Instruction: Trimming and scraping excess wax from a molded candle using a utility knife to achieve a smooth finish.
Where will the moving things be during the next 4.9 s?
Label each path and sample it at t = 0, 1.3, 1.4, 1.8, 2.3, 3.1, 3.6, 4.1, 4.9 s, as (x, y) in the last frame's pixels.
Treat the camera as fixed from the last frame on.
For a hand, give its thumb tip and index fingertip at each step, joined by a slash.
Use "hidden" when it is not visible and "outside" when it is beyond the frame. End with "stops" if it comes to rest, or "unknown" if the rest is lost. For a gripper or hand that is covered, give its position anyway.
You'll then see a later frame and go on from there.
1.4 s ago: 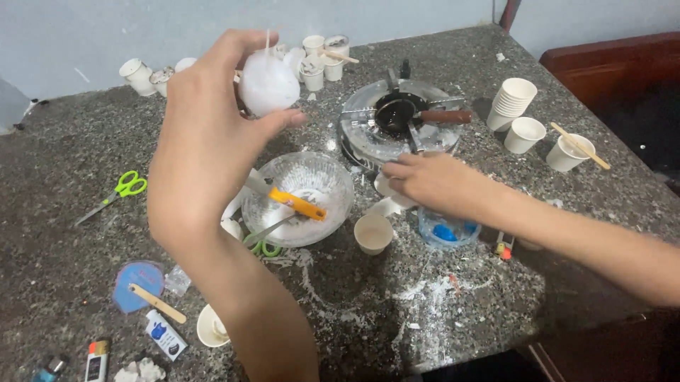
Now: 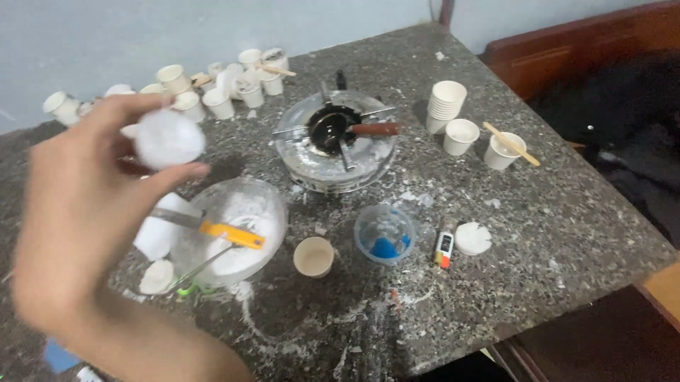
white molded wax candle: (169, 139) (242, 156) (252, 158) (271, 146) (277, 128) (260, 137) (266, 136) (283, 126) (306, 143)
left hand: (118, 156)/(64, 82) (264, 190)/(260, 125) (280, 192)/(274, 125) (284, 184)/(276, 115) (307, 163)/(278, 96) (290, 166)/(260, 111) (289, 165)/(269, 103) (297, 152)/(283, 70) (309, 187)/(286, 92)

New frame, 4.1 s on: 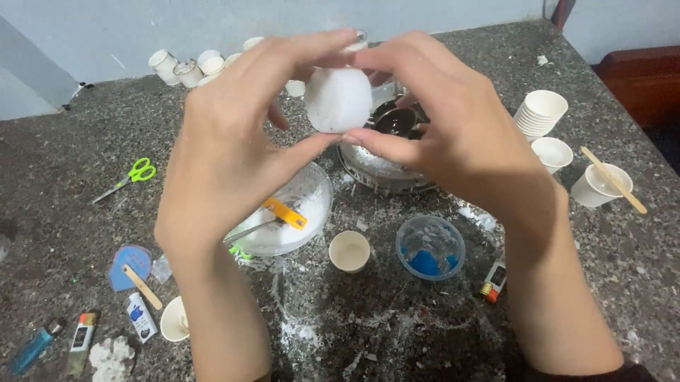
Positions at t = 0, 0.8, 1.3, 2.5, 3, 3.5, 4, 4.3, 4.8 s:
white molded wax candle: (338, 100) (357, 121) (366, 118) (351, 127) (349, 126) (325, 100) (136, 90) (146, 85) (207, 53)
knife with orange handle: (277, 208) (277, 208) (277, 208) (277, 208) (277, 208) (277, 208) (240, 193) (237, 195) (368, 16)
left hand: (347, 128)/(347, 42) (351, 164)/(347, 66) (353, 191)/(344, 58) (338, 144)/(338, 87) (335, 141)/(339, 92) (358, 148)/(354, 73) (187, 110)/(137, 76) (201, 115)/(153, 53) (245, 74)/(227, 31)
right hand: (347, 139)/(356, 72) (359, 156)/(357, 90) (368, 158)/(365, 76) (355, 151)/(350, 92) (355, 153)/(353, 90) (322, 139)/(350, 76) (250, 210)/(254, 194) (258, 207)/(248, 183) (400, 46)/(376, 58)

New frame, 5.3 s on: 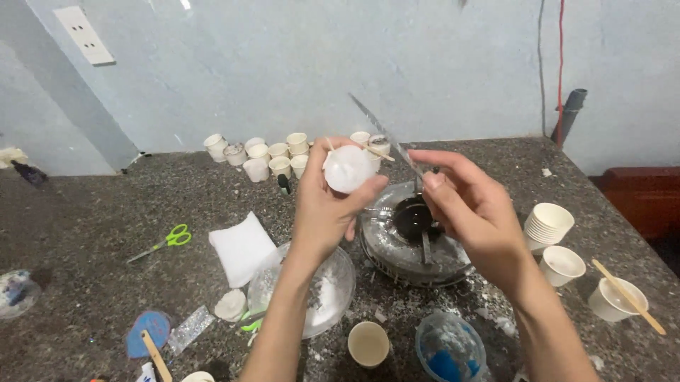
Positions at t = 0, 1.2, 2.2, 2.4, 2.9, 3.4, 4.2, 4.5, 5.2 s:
white molded wax candle: (348, 170) (357, 169) (370, 176) (367, 176) (356, 181) (352, 184) (350, 190) stops
knife with orange handle: (406, 157) (391, 191) (410, 191) (405, 200) (388, 210) (387, 214) (386, 215) (385, 215) (386, 208)
left hand: (387, 179)/(356, 153) (380, 196)/(375, 152) (389, 199)/(392, 154) (377, 202)/(385, 154) (401, 214)/(374, 163) (399, 212)/(372, 166) (400, 214)/(373, 174) (400, 215)/(373, 179) (403, 207)/(376, 175)
right hand: (431, 182)/(408, 158) (394, 217)/(398, 171) (416, 208)/(394, 169) (409, 218)/(388, 164) (401, 226)/(383, 168) (399, 227)/(382, 173) (399, 228)/(382, 178) (398, 228)/(382, 181) (402, 224)/(393, 168)

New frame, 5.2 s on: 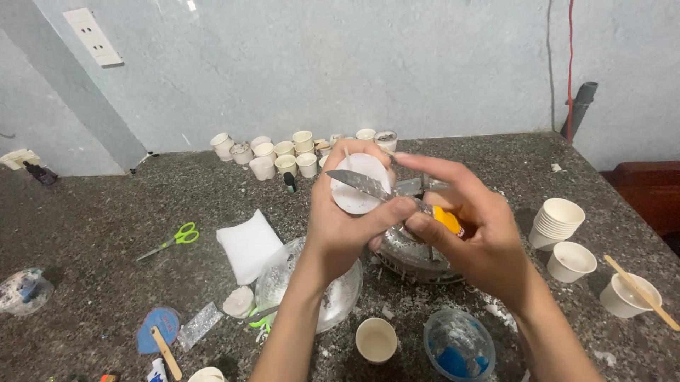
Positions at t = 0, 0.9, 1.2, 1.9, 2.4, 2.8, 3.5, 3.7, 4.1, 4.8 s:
white molded wax candle: (359, 184) (366, 178) (354, 169) (375, 181) (373, 189) (371, 195) (368, 189) (366, 187) (368, 186) (293, 160)
knife with orange handle: (397, 199) (399, 186) (419, 150) (409, 202) (412, 220) (410, 214) (405, 200) (408, 198) (409, 213) (391, 181)
left hand: (413, 199)/(385, 168) (416, 190)/(392, 161) (401, 179)/(373, 151) (418, 211)/(397, 161) (417, 237)/(390, 167) (423, 226)/(396, 181) (425, 202)/(394, 175) (426, 206)/(394, 173) (421, 231)/(386, 166) (327, 177)/(311, 141)
right hand: (412, 217)/(402, 161) (418, 206)/(407, 170) (442, 189)/(423, 148) (423, 217)/(403, 170) (427, 234)/(397, 170) (420, 229)/(394, 180) (421, 219)/(402, 190) (420, 219)/(400, 181) (423, 230)/(393, 170) (400, 202)/(381, 159)

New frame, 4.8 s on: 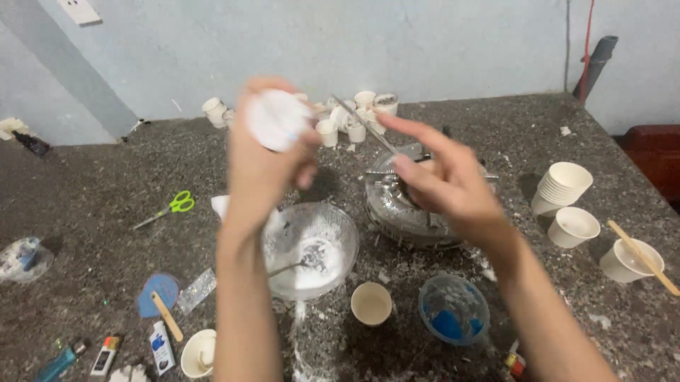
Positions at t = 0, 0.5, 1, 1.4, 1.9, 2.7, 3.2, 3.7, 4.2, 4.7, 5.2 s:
white molded wax candle: (277, 120) (200, 120) (289, 275) (379, 324) (311, 288) (370, 369) (269, 367) (338, 205) (407, 177) (381, 173) (380, 172)
knife with orange handle: (385, 142) (347, 238) (395, 203) (657, 206) outside (636, 273) (488, 278) (516, 174) (475, 187) (429, 210) (430, 207)
clear bowl of wax powder with spoon: (307, 250) (306, 250) (345, 219) (573, 242) (602, 302) (563, 318) (428, 315) stops
empty paper cup: (371, 303) (371, 303) (371, 303) (342, 292) (315, 281) (288, 274) stops
plastic tub with blue wax: (454, 310) (454, 310) (454, 310) (454, 310) (454, 310) (388, 318) (299, 322) (312, 323) stops
left hand: (316, 139)/(297, 98) (252, 114)/(216, 101) (346, 283)/(331, 253) (378, 333)/(394, 313) (342, 310)/(325, 261) (381, 355)/(390, 363) (293, 372)/(292, 354) (400, 237)/(377, 214) (464, 245)/(432, 155) (436, 242)/(413, 154) (447, 228)/(412, 156)
right hand: (394, 165)/(375, 118) (338, 251)/(350, 207) (389, 219)/(380, 195) (651, 239)/(626, 205) outside/(646, 266) (630, 309)/(604, 268) (479, 301)/(455, 272) (524, 207)/(499, 179) (498, 211)/(468, 149) (447, 226)/(434, 145) (446, 223)/(431, 141)

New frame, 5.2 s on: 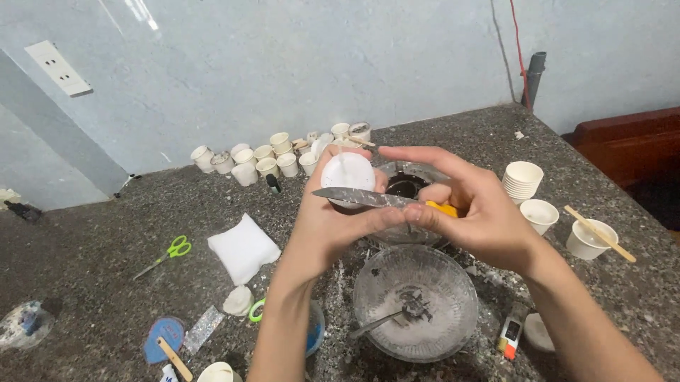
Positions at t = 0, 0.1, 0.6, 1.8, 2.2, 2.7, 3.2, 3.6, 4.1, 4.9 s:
white molded wax candle: (347, 179) (346, 182) (358, 194) (348, 184) (351, 174) (380, 173) (380, 168) (372, 168) stops
knife with orange handle: (391, 202) (391, 201) (400, 205) (393, 190) (403, 161) (409, 153) (415, 150) (414, 160) stops
left hand: (402, 213)/(372, 165) (403, 213)/(370, 164) (414, 210)/(375, 174) (405, 198)/(378, 169) (401, 193)/(372, 159) (404, 204)/(396, 159) (397, 200)/(377, 140) (384, 192)/(365, 136) (370, 186)/(364, 134) (364, 183)/(363, 141)
right hand: (403, 211)/(385, 152) (403, 214)/(384, 151) (423, 214)/(383, 149) (414, 202)/(394, 139) (425, 167)/(402, 159) (423, 157)/(423, 167) (431, 162)/(429, 161) (428, 168)/(430, 169) (426, 172)/(434, 175) (421, 177)/(434, 183)

